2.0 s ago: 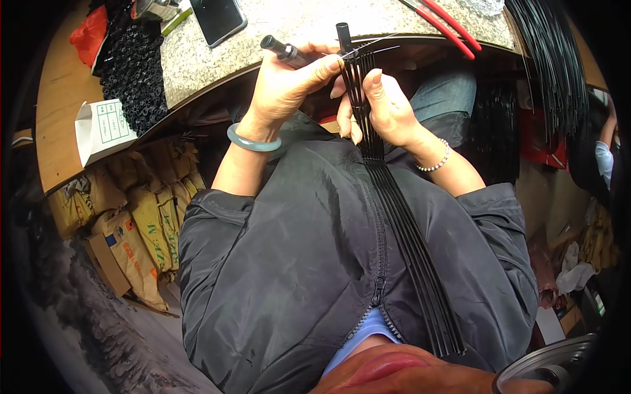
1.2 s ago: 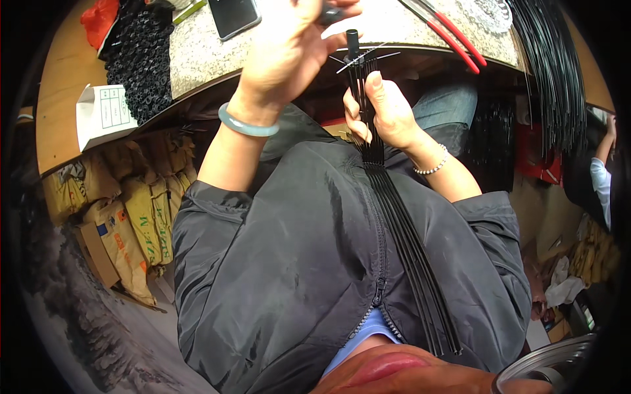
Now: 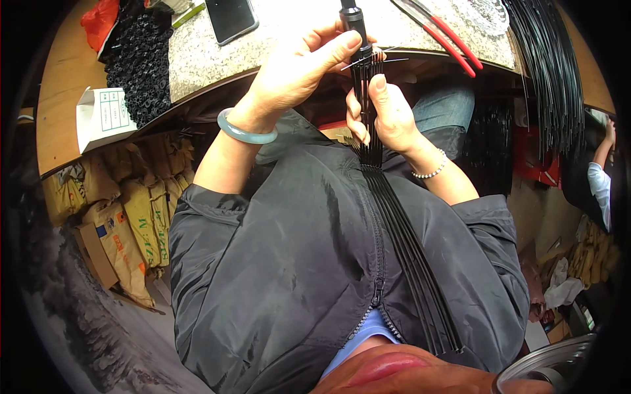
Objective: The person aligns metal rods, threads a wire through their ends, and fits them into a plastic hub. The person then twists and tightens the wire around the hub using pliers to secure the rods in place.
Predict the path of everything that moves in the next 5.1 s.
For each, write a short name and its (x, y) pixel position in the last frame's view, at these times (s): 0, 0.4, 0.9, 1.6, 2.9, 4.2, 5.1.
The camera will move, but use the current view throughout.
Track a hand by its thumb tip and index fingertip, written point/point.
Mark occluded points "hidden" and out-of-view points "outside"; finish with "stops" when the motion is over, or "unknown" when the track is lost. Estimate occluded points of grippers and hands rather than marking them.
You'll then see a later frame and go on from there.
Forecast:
bundle of black metal rods with wire: (372, 171) (372, 171) (372, 170) (381, 187) (340, 63) (333, 63) (332, 70)
long black plastic tubular hub: (353, 24) (360, 25) (370, 35) (416, 80) outside outside (322, 1)
left hand: (356, 40)/(370, 35) (360, 44)/(369, 40) (375, 86)/(375, 35) (383, 123)/(398, 99) (346, 24)/(341, 1) (327, 21)/(333, 8) (333, 24)/(330, 7)

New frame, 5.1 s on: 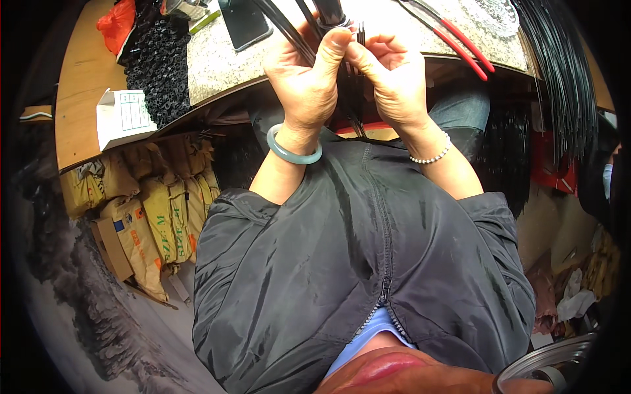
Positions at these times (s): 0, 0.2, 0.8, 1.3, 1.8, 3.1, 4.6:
bundle of black metal rods with wire: (342, 75) (344, 79) (343, 78) (339, 72) (308, 55) (291, 61) (291, 63)
long black plastic tubular hub: (329, 9) (329, 11) (328, 15) (328, 10) (269, 19) (261, 27) (273, 25)
red-handled pliers: (439, 28) (439, 28) (439, 28) (439, 28) (439, 28) (433, 20) (385, 97)
left hand: (340, 31)/(338, 14) (333, 28)/(325, 11) (316, 37)/(323, 15) (301, 28)/(329, 11) (345, 31)/(362, 18) (325, 28)/(331, 17) (335, 39)/(335, 9)
right hand: (348, 50)/(344, 41) (351, 49)/(350, 47) (352, 43)/(346, 41) (342, 45)/(340, 38) (323, 109)/(329, 76) (440, 40)/(452, 32) (423, 175)/(399, 118)

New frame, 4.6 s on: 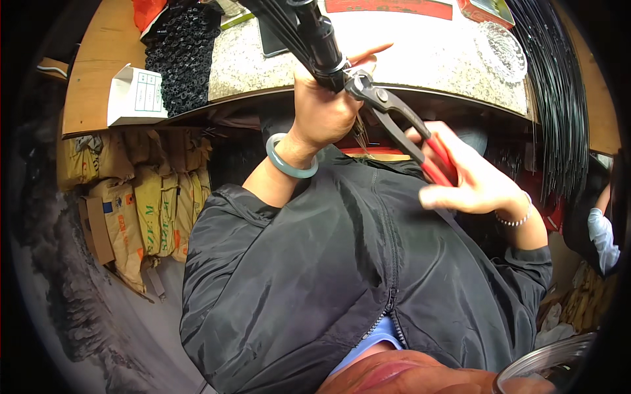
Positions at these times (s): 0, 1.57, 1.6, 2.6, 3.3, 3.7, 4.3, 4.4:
bundle of black metal rods with wire: (327, 81) (330, 73) (329, 73) (335, 75) (345, 80) (317, 64) (326, 74) (322, 76)
long black plastic tubular hub: (319, 41) (330, 33) (330, 33) (336, 36) (357, 41) (315, 22) (330, 34) (321, 25)
red-handled pliers: (406, 128) (418, 122) (419, 122) (404, 115) (433, 38) (433, 79) (425, 132) (419, 131)
left hand: (374, 68)/(376, 40) (374, 49)/(381, 37) (373, 49)/(381, 40) (378, 55)/(386, 61) (393, 69)/(392, 71) (358, 35)/(366, 39) (375, 53)/(390, 64) (377, 54)/(386, 61)
right hand: (426, 200)/(411, 147) (438, 149)/(410, 125) (439, 147)/(411, 126) (410, 148)/(407, 129) (386, 88)/(395, 60) (449, 114)/(455, 92) (443, 194)/(442, 169) (435, 219)/(427, 168)

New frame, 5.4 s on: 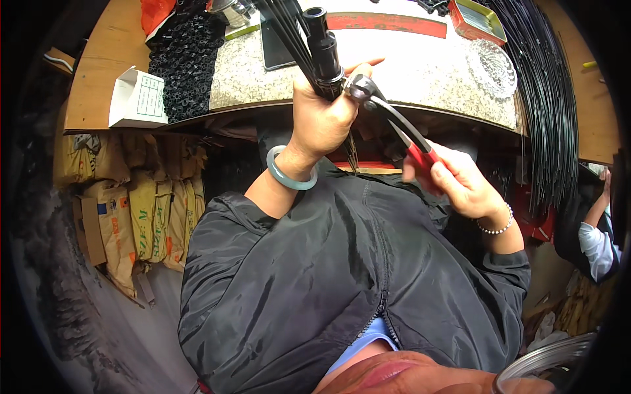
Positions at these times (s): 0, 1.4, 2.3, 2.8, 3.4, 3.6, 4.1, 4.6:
bundle of black metal rods with wire: (323, 93) (342, 89) (348, 96) (330, 101) (333, 93) (335, 98) (336, 101) (331, 93)
long black plastic tubular hub: (323, 53) (351, 55) (363, 63) (330, 84) (326, 67) (339, 67) (342, 67) (337, 57)
red-handled pliers: (404, 132) (475, 43) (384, 160) (431, 63) (452, 141) (396, 181) (396, 181) (412, 56)
left hand: (364, 74)/(373, 78) (390, 74)/(396, 61) (390, 93)/(405, 80) (378, 93)/(375, 90) (377, 79)/(389, 62) (382, 85)/(388, 63) (384, 92)/(393, 79) (379, 89)/(390, 76)
right hand: (425, 175)/(399, 143) (490, 63)/(489, 54) (383, 102)/(396, 88) (403, 80)/(394, 79) (395, 95)/(400, 83) (368, 107)/(378, 84) (363, 111)/(371, 87) (374, 81)/(373, 57)

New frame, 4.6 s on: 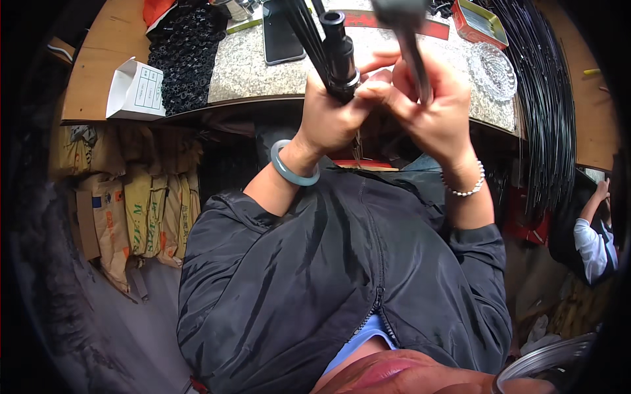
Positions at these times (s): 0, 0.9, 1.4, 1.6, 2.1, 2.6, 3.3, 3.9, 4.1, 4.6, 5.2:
bundle of black metal rods with wire: (332, 91) (322, 79) (315, 76) (305, 70) (313, 78) (236, 127) hidden hidden hidden hidden hidden
long black plastic tubular hub: (339, 55) (337, 40) (330, 35) (304, 34) (329, 42) (237, 123) hidden hidden hidden hidden hidden
red-handled pliers: (414, 57) (416, 118) (413, 104) (404, 103) (408, 96) (427, 77) stops
bundle of black metal rods with wire: hidden hidden hidden hidden hidden hidden (451, 110) (409, 99) (406, 98) (407, 90) (402, 91)
short round black plastic hub: hidden hidden hidden hidden hidden hidden hidden hidden hidden (441, 6) (436, 19)
left hand: (380, 89)/(392, 76) (363, 66)/(375, 50) (357, 65)/(370, 43) (340, 66)/(359, 30) (353, 58)/(361, 42) (277, 103)/(300, 88) (213, 75)/(215, 61) (210, 58)/(209, 45) (247, 9)/outside outside (440, 43)/(452, 6)
right hand: (376, 80)/(376, 56) (434, 141)/(436, 157) (436, 132)/(435, 127) (424, 135)/(419, 112) (432, 128)/(440, 111) (387, 219)/(382, 188) (393, 135)/(394, 129) (400, 112)/(396, 118) (399, 113)/(394, 118) (400, 108)/(386, 101) (393, 105)/(382, 101)

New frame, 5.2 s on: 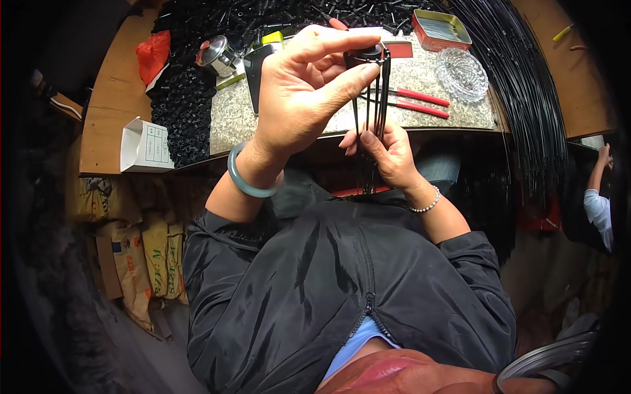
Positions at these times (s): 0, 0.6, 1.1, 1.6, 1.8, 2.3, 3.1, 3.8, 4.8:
bundle of black metal rods with wire: (370, 120) (374, 127) (375, 132) (377, 127) (371, 136) (370, 138) (356, 105) (347, 102) (301, 122)
short round black plastic hub: (365, 54) (377, 71) (378, 77) (370, 55) (363, 69) (363, 72) (340, 52) (336, 74) (295, 105)
left hand: (373, 76)/(377, 36) (368, 90)/(381, 57) (367, 101)/(374, 50) (381, 89)/(377, 33) (382, 93)/(383, 57) (371, 91)/(374, 55) (365, 74)/(364, 26) (377, 82)/(369, 37) (317, 82)/(331, 73)
right hand: (362, 135)/(355, 133) (393, 107)/(367, 98) (389, 110)/(358, 107) (371, 100)/(370, 102) (368, 109)/(370, 106) (365, 112)/(370, 107) (345, 114)/(348, 115) (340, 126)/(341, 114) (417, 113)/(423, 107)

